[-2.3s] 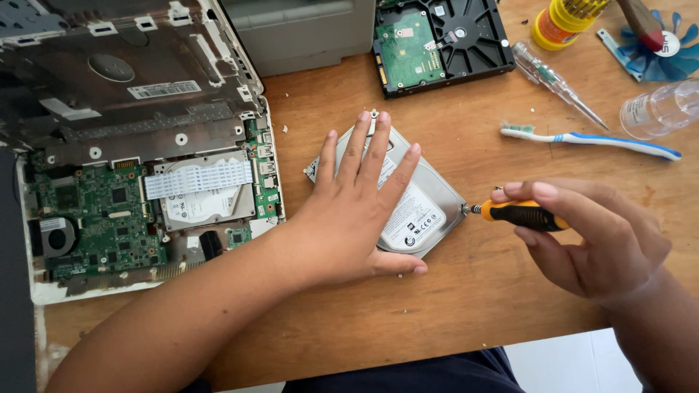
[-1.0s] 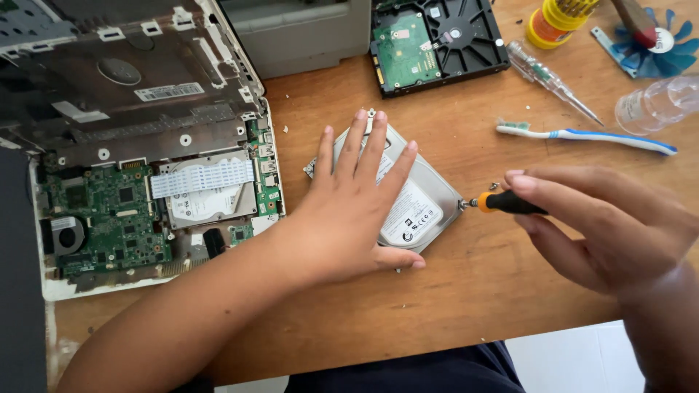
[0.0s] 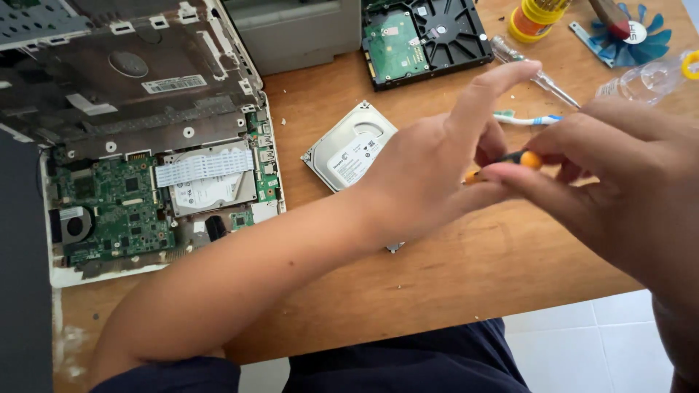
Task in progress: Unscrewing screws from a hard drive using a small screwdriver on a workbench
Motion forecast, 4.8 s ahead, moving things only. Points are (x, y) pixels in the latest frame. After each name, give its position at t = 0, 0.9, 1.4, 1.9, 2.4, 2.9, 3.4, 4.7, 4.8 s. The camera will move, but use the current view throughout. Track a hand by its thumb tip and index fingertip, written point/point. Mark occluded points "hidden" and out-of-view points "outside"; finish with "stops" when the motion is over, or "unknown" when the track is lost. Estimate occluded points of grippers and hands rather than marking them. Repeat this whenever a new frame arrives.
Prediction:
orange and black screwdriver: (502, 166) (509, 175) (493, 185) (493, 184) (504, 168) (493, 162) (506, 164) (466, 250) (462, 257)
silver hard drive with white label: (360, 164) (360, 164) (360, 164) (360, 164) (360, 164) (360, 164) (379, 180) (400, 183) (400, 183)
left hand: (525, 188)/(526, 72) (535, 189)/(541, 75) (514, 206)/(527, 69) (538, 210)/(536, 78) (533, 193)/(528, 52) (515, 191)/(530, 66) (450, 248)/(409, 112) (415, 277)/(429, 147) (416, 276)/(430, 145)
right hand: (492, 172)/(541, 164) (498, 177)/(518, 158) (528, 211)/(503, 180) (508, 198)/(518, 170) (500, 185)/(513, 150) (488, 176)/(497, 138) (501, 174)/(525, 138) (480, 259)/(481, 228) (470, 270)/(461, 234)

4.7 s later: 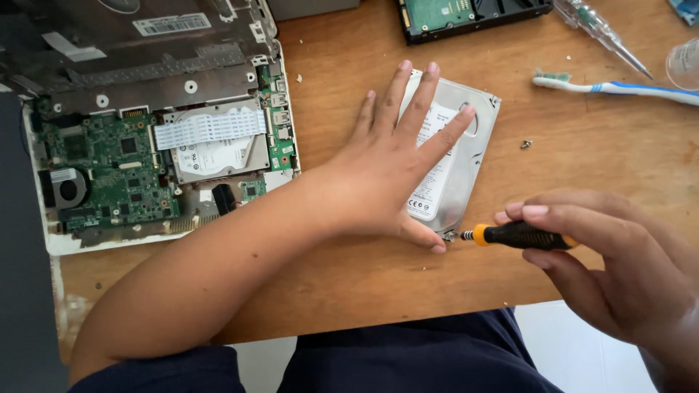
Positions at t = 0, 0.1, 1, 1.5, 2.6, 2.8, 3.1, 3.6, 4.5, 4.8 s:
orange and black screwdriver: (516, 236) (507, 242) (660, 163) hidden hidden hidden hidden hidden hidden hidden
silver hard drive with white label: (435, 153) (435, 153) (438, 153) (440, 146) (416, 151) (415, 153) (413, 157) (417, 155) stops
small metal screw: (523, 146) (523, 146) (523, 146) (526, 145) (470, 179) stops
left hand: (439, 257)/(469, 111) (440, 256)/(471, 109) (459, 246)/(471, 111) (441, 259)/(482, 120) (441, 261)/(476, 119) stops
right hand: (530, 247)/(538, 211) (514, 257)/(509, 216) (698, 133)/(679, 85) (539, 138)/(541, 140) (496, 180)/(504, 196) (492, 179)/(507, 194) (485, 172)/(501, 181) (491, 187)/(484, 181) (479, 188)/(482, 189) (501, 197)/(489, 165)

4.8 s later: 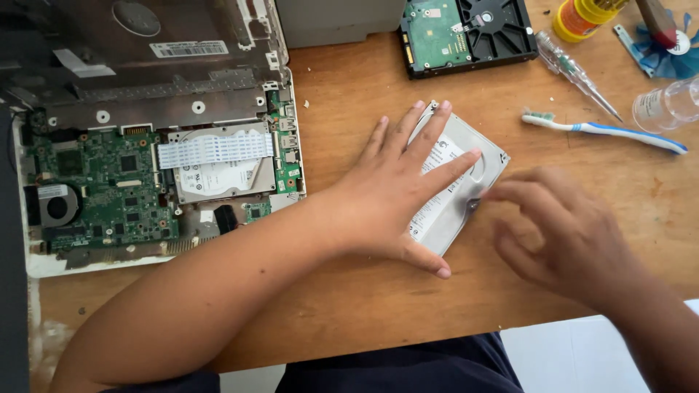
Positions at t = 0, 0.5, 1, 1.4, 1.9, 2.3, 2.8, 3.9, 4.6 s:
orange and black screwdriver: hidden (557, 200) (545, 201) (544, 201) (535, 203) (538, 193) hidden hidden hidden
small metal screw: (473, 203) (473, 203) (474, 202) (474, 203) (475, 203) (489, 238) (489, 238) (473, 202) (473, 205)
right hand: (499, 224)/(490, 193) (551, 207)/(586, 177) (538, 208)/(569, 183) (534, 207)/(569, 181) (557, 219)/(552, 174) (520, 194)/(550, 158) (525, 242)/(501, 233) (482, 203)/(487, 206) (482, 216)/(481, 213)

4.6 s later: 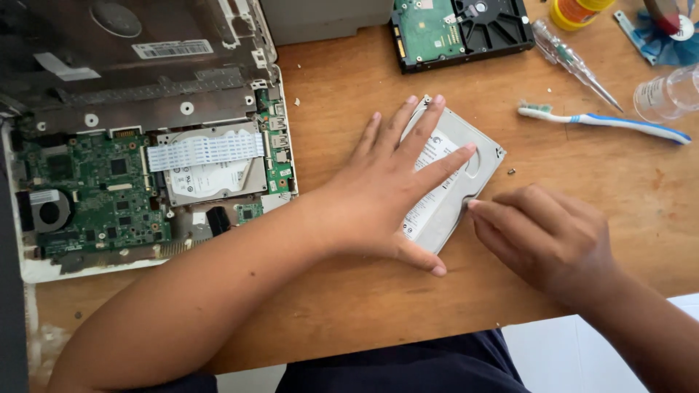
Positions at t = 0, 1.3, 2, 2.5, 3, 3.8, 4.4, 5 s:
orange and black screwdriver: hidden hidden hidden (581, 187) (547, 171) (546, 183) (541, 187) (537, 194)
right hand: (477, 213)/(476, 210) (475, 209)/(480, 218) (476, 205)/(480, 209) (567, 202)/(636, 137) (534, 168)/(576, 131) (532, 183)/(580, 155) (528, 186)/(571, 162) (520, 197)/(551, 161)

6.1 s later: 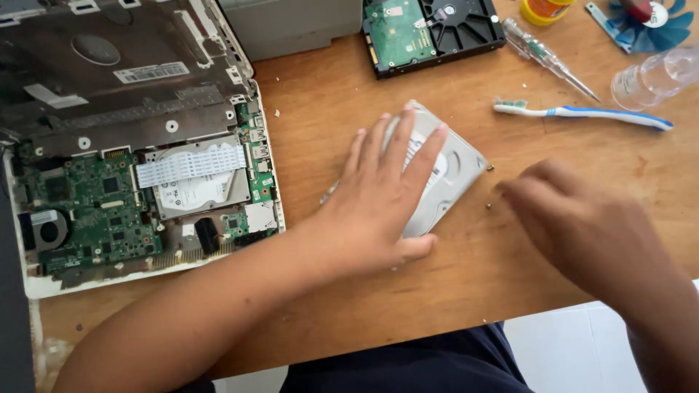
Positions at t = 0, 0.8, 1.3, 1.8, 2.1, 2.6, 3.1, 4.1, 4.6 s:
small metal screw: (490, 168) (490, 168) hidden hidden hidden hidden hidden (440, 209) (442, 208)
right hand: (515, 206)/(504, 192) (494, 186)/(489, 189) (468, 218)/(467, 221) (462, 213)/(466, 220) (448, 214)/(462, 223) (449, 209)/(461, 217) (450, 207)/(461, 212) (455, 217)/(444, 207) (452, 208)/(450, 210)

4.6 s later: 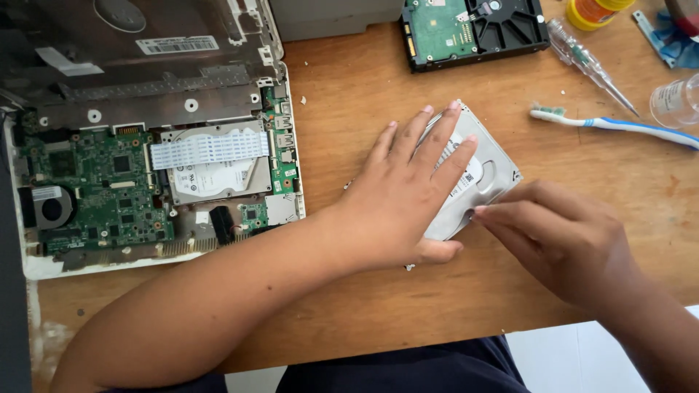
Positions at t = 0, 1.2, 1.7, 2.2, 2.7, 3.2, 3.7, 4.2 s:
orange and black screwdriver: hidden hidden hidden (581, 213) (555, 207) (547, 209) hidden hidden
small metal screw: (472, 214) (469, 217) (472, 218) (469, 216) (473, 214) (473, 215) (487, 237) (478, 236)
right hand: (486, 216)/(483, 218) (483, 224)/(480, 225) (486, 231)/(480, 226) (570, 220)/(536, 178) (543, 215)/(587, 172) (538, 219)/(577, 179) (580, 228)/(541, 208) (490, 241)/(500, 242)

